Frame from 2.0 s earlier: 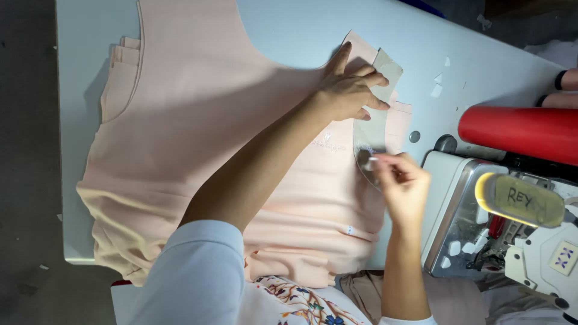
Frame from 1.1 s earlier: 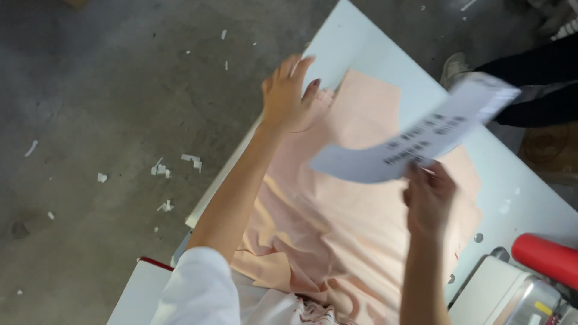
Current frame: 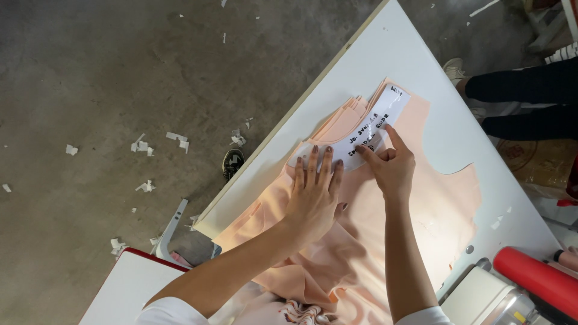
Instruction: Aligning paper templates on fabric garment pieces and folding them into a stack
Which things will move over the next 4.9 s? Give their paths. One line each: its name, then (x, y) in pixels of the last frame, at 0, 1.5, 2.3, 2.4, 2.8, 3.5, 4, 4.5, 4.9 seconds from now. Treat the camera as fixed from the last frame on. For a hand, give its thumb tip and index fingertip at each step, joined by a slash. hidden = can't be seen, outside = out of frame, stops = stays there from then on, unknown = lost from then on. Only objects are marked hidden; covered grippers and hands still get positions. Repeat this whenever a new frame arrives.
curved paper template with handwriting: (358, 141) (360, 136) (360, 144) (360, 143) (358, 143) (363, 146) (366, 144) (370, 143) (372, 142)
small white tailor's chalk: hidden hidden hidden hidden (407, 131) (397, 124) (401, 137) (392, 153) (384, 167)
left hand: (342, 206)/(339, 163) (339, 203)/(339, 159) (342, 169)/(397, 110) (342, 158)/(411, 100) (350, 133)/(390, 114) (364, 132)/(390, 118) (360, 129)/(392, 125) (363, 136)/(390, 127) (348, 163)/(393, 125)
right hand: (361, 148)/(389, 127) (364, 131)/(389, 108) (366, 135)/(384, 111) (364, 138)/(385, 107) (407, 136)/(409, 119) (398, 124)/(396, 124) (404, 138)/(404, 132) (370, 169)/(362, 168) (347, 173)/(337, 176)

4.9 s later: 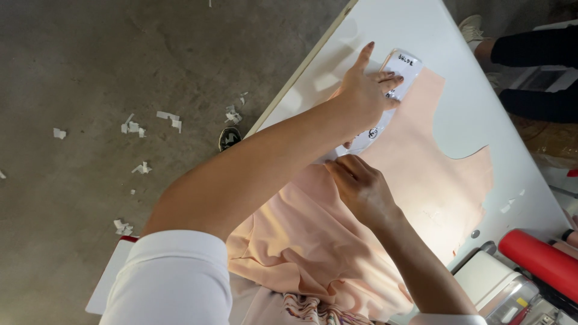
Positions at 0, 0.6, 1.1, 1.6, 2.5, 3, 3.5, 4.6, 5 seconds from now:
curved paper template with handwriting: (373, 125) (363, 113) (347, 105) (338, 23) (346, 34) (384, 179) hidden (447, 264) (462, 216)
small white tailor's chalk: (386, 155) (371, 182) hidden hidden hidden hidden hidden hidden hidden
peach fabric bodice panel: (379, 185) (379, 185) (379, 185) (360, 195) (373, 195) (401, 202) (323, 265) stops
left hand: (346, 150)/(398, 104) (335, 128)/(398, 86) (386, 36)/(393, 17) (395, 69)/(400, 49) (403, 65)/(400, 62) (469, 148)/(443, 153) outside (473, 201)/(488, 193) (460, 214)/(493, 197)
right hand: (343, 164)/(332, 168) (377, 184)/(370, 176) (479, 204)/(479, 203) (467, 181)/(478, 186) (504, 205)/(510, 205) (506, 283)/(501, 279) outside (446, 305)/(436, 301) (439, 252)/(456, 250)

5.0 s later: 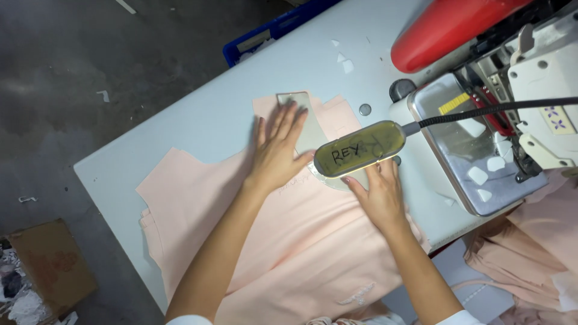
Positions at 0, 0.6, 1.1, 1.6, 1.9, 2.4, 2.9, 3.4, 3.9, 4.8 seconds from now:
curved paper template with handwriting: (312, 144) (319, 142) (317, 142) (318, 141) (320, 142) (321, 140) (320, 140) (321, 140) (322, 145) (326, 147)
small white tailor's chalk: hidden hidden hidden hidden hidden hidden hidden hidden (361, 183) (360, 130)
left hand: (309, 147)/(302, 108) (303, 157)/(306, 110) (295, 159)/(305, 111) (310, 157)/(307, 110) (316, 157)/(308, 109) (308, 157)/(309, 106) (306, 156)/(309, 106) (320, 163)/(308, 107) (338, 171)/(309, 106) (337, 170)/(310, 107)
right hand: (350, 179)/(359, 157) (359, 191)/(374, 173) (358, 189)/(373, 174) (358, 189)/(374, 175) (358, 189)/(374, 176) (358, 189)/(374, 174) (359, 188)/(376, 172) (374, 187)/(384, 171) (365, 185)/(363, 176) (362, 133)/(367, 119)

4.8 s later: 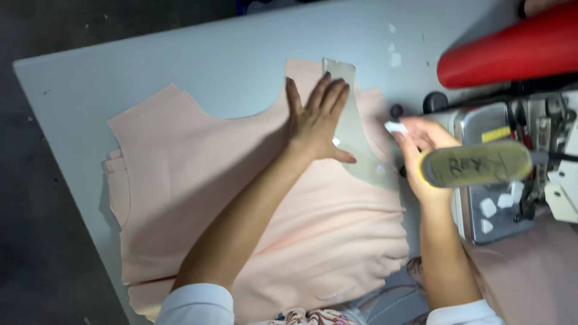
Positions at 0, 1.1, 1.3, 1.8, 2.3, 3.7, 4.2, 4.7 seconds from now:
curved paper template with handwriting: (354, 135) (345, 129) (337, 127) (343, 119) (331, 129) (159, 171) stops
small white tailor's chalk: (396, 128) (382, 120) (374, 133) (324, 131) (377, 157) hidden hidden hidden
left hand: (353, 162)/(346, 87) (356, 159)/(346, 93) (356, 138)/(346, 93) (333, 122)/(348, 103) (281, 123)/(280, 94) (206, 243)/(160, 222) (213, 247)/(161, 228) (206, 245)/(154, 227)
right hand: (397, 131)/(408, 119) (383, 117)/(390, 114) (378, 134)/(385, 131) (331, 134)/(327, 131) (387, 148)/(377, 149) (175, 169)/(171, 142) (168, 173)/(160, 147) (172, 176)/(163, 146)

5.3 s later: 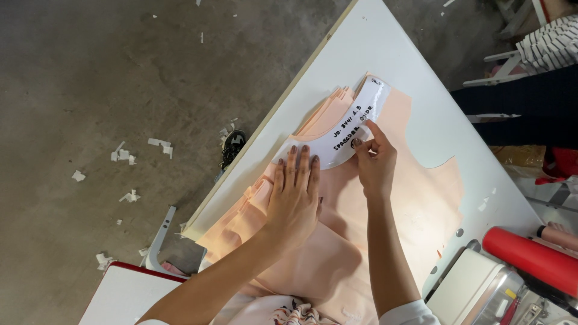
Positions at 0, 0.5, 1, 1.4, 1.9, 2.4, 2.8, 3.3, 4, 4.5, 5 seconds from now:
small white tailor's chalk: hidden hidden hidden hidden hidden hidden (403, 128) (385, 116) (381, 142) (380, 134) (356, 149)
left hand: (316, 201)/(315, 159) (316, 200)/(314, 157) (314, 197)/(314, 154) (313, 195)/(313, 154) (316, 195)/(317, 155) (337, 164)/(384, 104) (346, 129)/(377, 108) (344, 127)/(376, 107) (336, 156)/(377, 117) (339, 157)/(377, 114) (344, 134)/(376, 116)
right hand: (359, 142)/(369, 122) (358, 142)/(369, 122) (357, 143)/(369, 123) (360, 143)/(371, 123) (361, 142)/(369, 121) (362, 144)/(369, 121) (398, 133)/(405, 115) (385, 119)/(386, 114) (388, 144)/(385, 137) (383, 138)/(381, 130) (369, 151)/(357, 153)

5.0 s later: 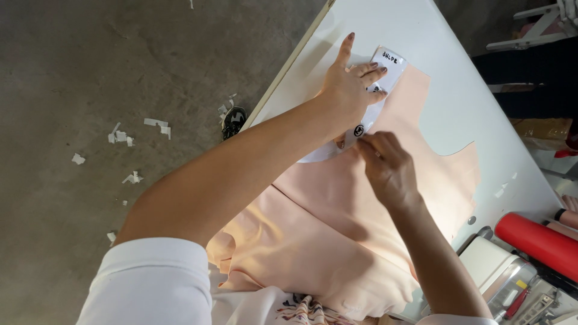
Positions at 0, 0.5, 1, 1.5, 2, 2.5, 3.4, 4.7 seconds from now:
curved paper template with handwriting: (358, 123) (358, 119) (357, 118) (360, 144) outside (349, 66) hidden (329, 44)
small white tailor's chalk: (359, 138) (320, 159) (404, 200) (470, 232) hidden hidden hidden hidden
peach fabric bodice panel: (363, 185) (363, 185) (363, 185) (363, 185) (363, 185) (382, 192) (306, 278) (295, 229)
peach fabric bodice panel: hidden hidden hidden hidden hidden hidden (422, 222) (400, 164)
left hand: (345, 119)/(383, 95) (343, 148)/(386, 95) (341, 146)/(384, 91) (377, 68)/(403, 38) (411, 19)/(413, 10) (392, 67)/(390, 58) unknown
right hand: (373, 140)/(360, 143) (330, 162)/(322, 159) (331, 164)/(323, 162) (498, 223)/(484, 234) (469, 191)/(481, 196) (462, 179)/(468, 177) outside (488, 167)/(491, 173)

